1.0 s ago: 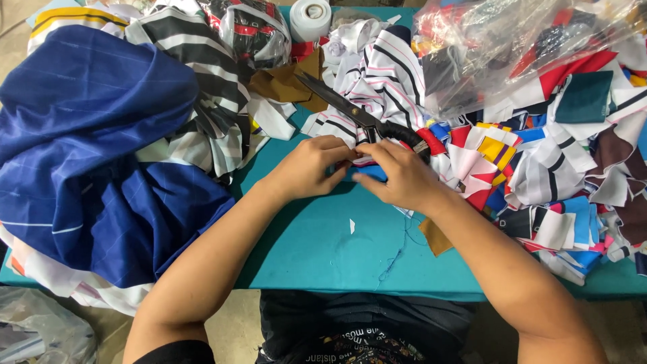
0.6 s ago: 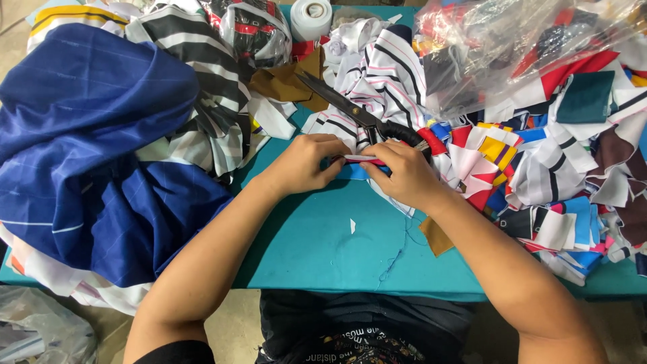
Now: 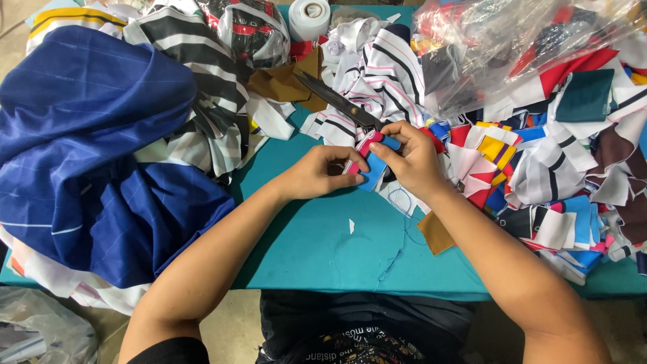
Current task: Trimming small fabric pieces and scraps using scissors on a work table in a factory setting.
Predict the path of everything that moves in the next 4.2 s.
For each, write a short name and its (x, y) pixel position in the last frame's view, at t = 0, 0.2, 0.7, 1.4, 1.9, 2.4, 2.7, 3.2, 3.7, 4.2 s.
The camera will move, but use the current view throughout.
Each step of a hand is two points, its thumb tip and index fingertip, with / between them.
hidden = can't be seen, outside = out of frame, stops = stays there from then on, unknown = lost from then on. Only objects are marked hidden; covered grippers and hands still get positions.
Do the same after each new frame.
blue, pink and white fabric bundle: (370, 162) (369, 162) (356, 155) (356, 155) (356, 156) (358, 153) (358, 159) (361, 162) stops
left hand: (362, 174)/(369, 169) (362, 174)/(365, 163) (342, 163)/(350, 144) (343, 162)/(346, 155) (347, 164)/(353, 157) (351, 165)/(357, 143) (357, 167)/(358, 151) (366, 191)/(369, 126) (354, 174)/(365, 131) (353, 176)/(366, 138)
right hand: (372, 142)/(380, 136) (373, 141)/(381, 136) (370, 153)/(366, 137) (370, 164)/(369, 151) (366, 165)/(362, 160) (372, 156)/(367, 152) (371, 159)/(366, 157) (366, 158)/(366, 159) stops

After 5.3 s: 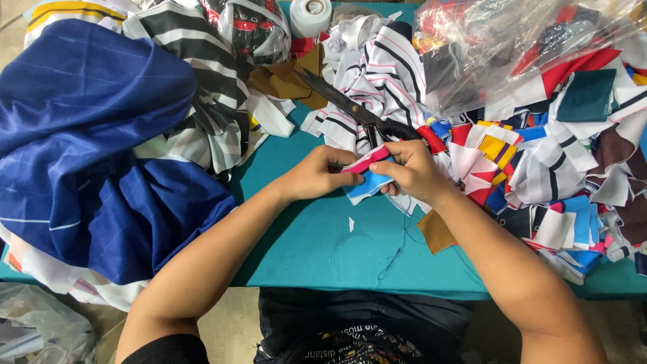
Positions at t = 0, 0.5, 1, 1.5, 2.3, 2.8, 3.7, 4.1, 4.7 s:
blue, pink and white fabric bundle: (368, 174) (368, 179) (364, 166) (356, 168) (355, 162) (364, 157) (364, 157) (359, 155) (364, 149)
left hand: (365, 175)/(364, 182) (365, 186)/(369, 188) (359, 164)/(362, 176) (361, 156)/(362, 172) (354, 155)/(365, 162) (355, 162)/(361, 161) (355, 154)/(360, 146) (350, 152)/(361, 144) (356, 161)/(366, 146)
right hand: (369, 166)/(372, 175) (367, 162)/(372, 167) (361, 162)/(362, 144) (361, 162)/(353, 157) (368, 159)/(358, 153) (368, 149)/(368, 145) (366, 153)/(352, 142) (367, 153)/(352, 144) (365, 154)/(363, 140)

